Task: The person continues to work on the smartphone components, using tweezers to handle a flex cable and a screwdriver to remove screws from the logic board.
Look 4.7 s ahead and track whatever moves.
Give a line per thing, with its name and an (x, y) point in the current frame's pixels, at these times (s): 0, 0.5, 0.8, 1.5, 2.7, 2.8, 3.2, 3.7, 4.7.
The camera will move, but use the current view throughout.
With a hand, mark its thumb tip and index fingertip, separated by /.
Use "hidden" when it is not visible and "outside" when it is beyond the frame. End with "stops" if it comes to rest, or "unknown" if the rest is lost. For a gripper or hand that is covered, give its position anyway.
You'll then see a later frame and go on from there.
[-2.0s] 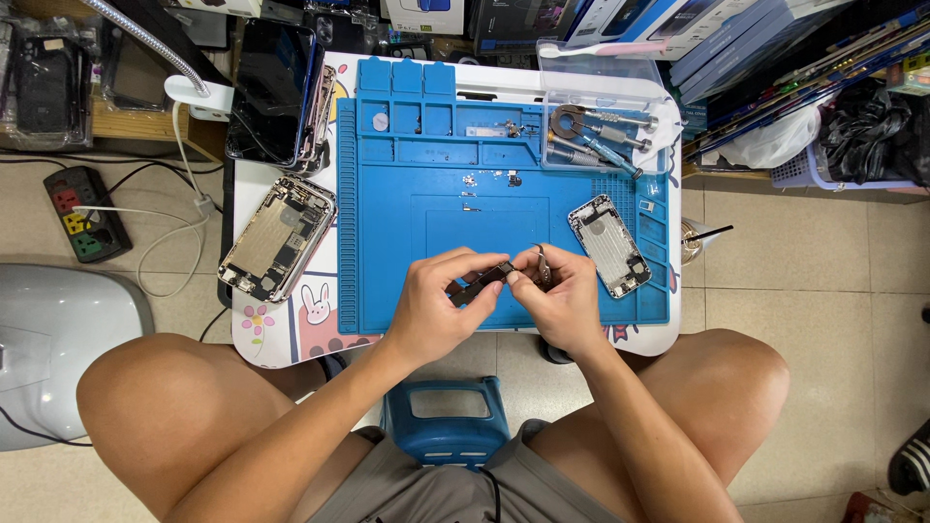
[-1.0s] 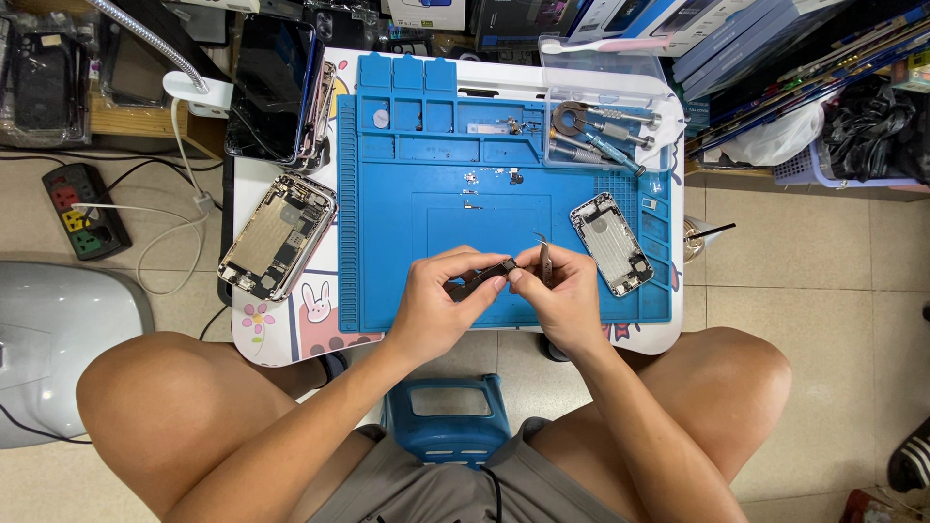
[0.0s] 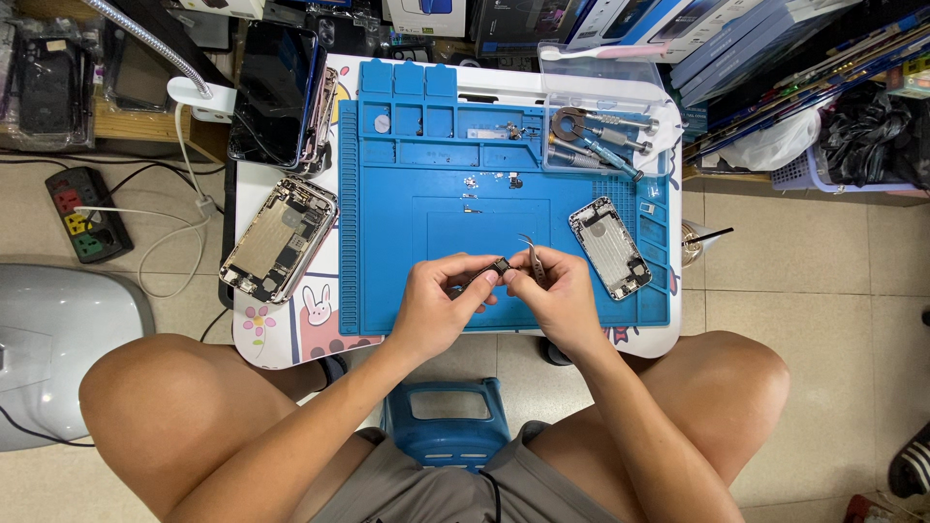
phone logic board with flex cable: (478, 275) (473, 275) (473, 276) (478, 280) (477, 285) (477, 285) (486, 283) (492, 281) (508, 282)
curved metal tweezers: (536, 264) (534, 266) (536, 268) (541, 266) (544, 275) (545, 275) (546, 272) (539, 262) (525, 284)
left hand: (493, 278)/(503, 259) (490, 275)/(498, 258) (493, 275)/(499, 257) (499, 281)/(505, 264) (500, 286)/(507, 273) (500, 286)/(507, 273) (501, 287)/(506, 273) (509, 293)/(509, 271) (488, 284)/(490, 281)
right hand: (505, 274)/(505, 270) (499, 273)/(502, 269) (501, 274)/(505, 270) (505, 275)/(507, 274) (507, 282)/(509, 277) (507, 283)/(509, 278) (505, 280)/(508, 278) (508, 271)/(514, 276) (501, 283)/(497, 288)

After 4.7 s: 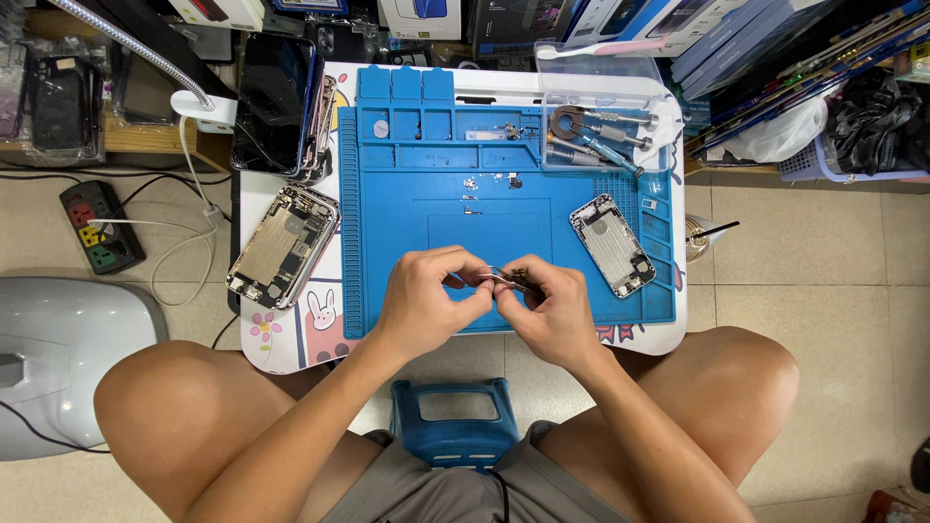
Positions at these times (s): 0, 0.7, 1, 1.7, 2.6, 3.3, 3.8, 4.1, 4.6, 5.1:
curved metal tweezers: (526, 283) (523, 302) (517, 325) (518, 340) (516, 348) (516, 350) (518, 347) (521, 333) (521, 327) (516, 311)
left hand: (489, 285)/(491, 282) (477, 263)/(480, 261) (483, 271)/(482, 268) (488, 281)/(490, 278) (492, 292)/(490, 286) (491, 289)/(487, 287) (490, 282)/(489, 284) (489, 273)/(488, 276) (489, 275)/(491, 274) (482, 262)/(483, 262)
right hand: (502, 283)/(498, 289) (493, 287)/(500, 260) (494, 285)/(487, 274) (504, 284)/(491, 282) (509, 289)/(491, 286) (496, 294)/(489, 288) (499, 290)/(487, 283) (494, 289)/(490, 279) (493, 293)/(488, 282) (490, 283)/(483, 272)

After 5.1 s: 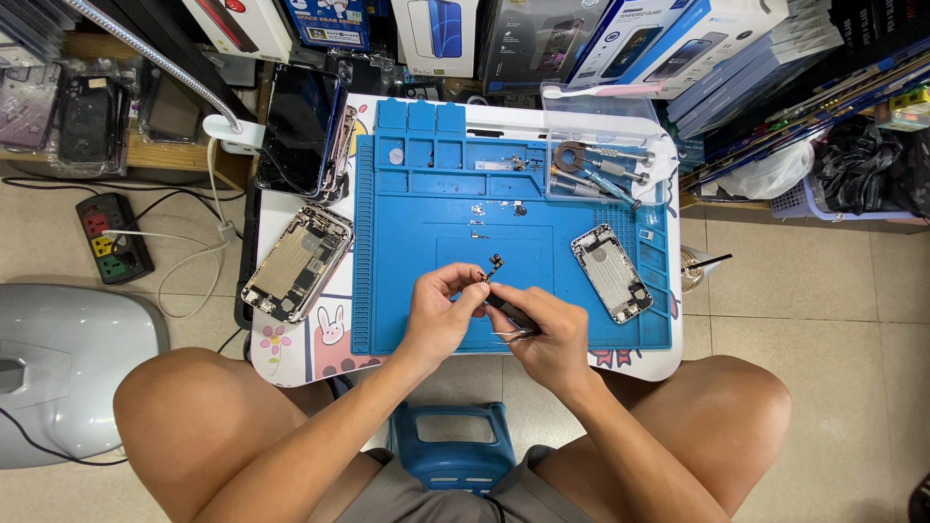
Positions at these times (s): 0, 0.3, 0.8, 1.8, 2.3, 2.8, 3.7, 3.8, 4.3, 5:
phone logic board with flex cable: (509, 311) (514, 312) (517, 309) (526, 304) (526, 306) (525, 307) (472, 273) (439, 257) (436, 260) (430, 248)
curved metal tweezers: (520, 333) (521, 334) (530, 330) (550, 324) (553, 330) (546, 333) (549, 285) (538, 256) (507, 240) (503, 247)
left hand: (488, 285)/(489, 286) (489, 288)/(492, 288) (494, 288)/(498, 292) (490, 279)/(505, 284) (494, 291)/(506, 284) (494, 289)/(505, 282) (463, 248)/(468, 243) (430, 230)/(437, 223) (445, 243)/(448, 236) (470, 247)/(453, 231)
right hand: (496, 305)/(490, 294) (497, 306)/(493, 295) (510, 305)/(501, 297) (509, 305)/(508, 291) (509, 307)/(507, 295) (508, 305)/(507, 287) (528, 283)/(544, 256) (542, 262)/(547, 251) (507, 236)/(498, 237) (505, 246)/(499, 241)

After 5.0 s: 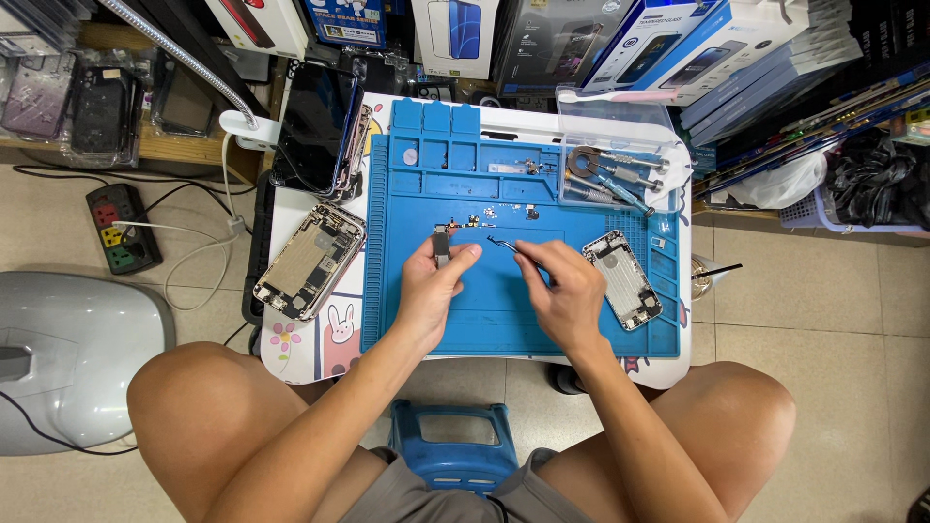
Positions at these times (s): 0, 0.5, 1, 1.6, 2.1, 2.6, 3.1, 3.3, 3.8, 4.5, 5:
phone logic board with flex cable: (442, 250) (457, 253) (461, 258) (476, 270) (474, 267) (479, 271) (483, 277) (481, 272) (482, 277) (480, 275) (486, 279)
curved metal tweezers: (516, 251) (516, 270) (582, 263) (556, 265) (573, 259) (547, 278) (543, 289) (574, 274) (560, 277) (543, 281) (557, 279)
small thin metal connector strip: (493, 240) (501, 256) (509, 263) (523, 283) (519, 279) hidden hidden hidden hidden hidden hidden
left hand: (482, 250)/(464, 233) (495, 254)/(490, 246) (500, 264)/(494, 251) (516, 280)/(509, 260) (513, 279)/(506, 260) (507, 289)/(510, 268) (508, 298)/(510, 274) (512, 280)/(513, 267) (512, 283)/(512, 277) (506, 285)/(509, 273) (511, 292)/(517, 274)
right hand: (517, 250)/(511, 245) (530, 269)/(516, 273) (553, 265)/(550, 264) (530, 281)/(528, 287) (551, 264)/(537, 269) (531, 297)/(525, 293) (530, 306)/(525, 302) (544, 278)/(540, 280) (528, 277)/(528, 277) (523, 288)/(522, 279) (536, 285)/(534, 283)

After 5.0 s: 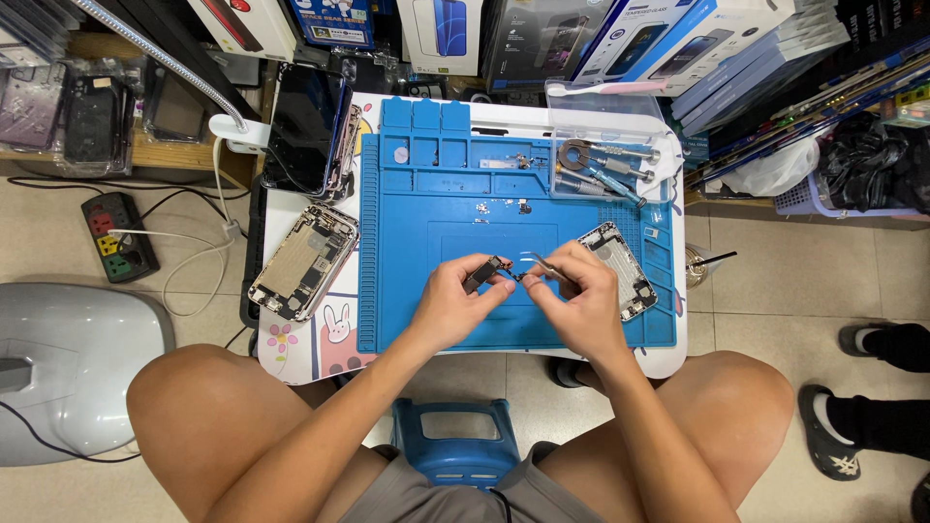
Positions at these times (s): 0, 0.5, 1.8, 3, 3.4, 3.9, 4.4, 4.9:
left hand: (506, 284)/(511, 267) (502, 293)/(510, 298) (502, 290)/(507, 302) (496, 273)/(497, 290) stops
right hand: (530, 276)/(528, 275) (515, 290)/(513, 292) (511, 287)/(512, 289) (517, 275)/(515, 280) stops

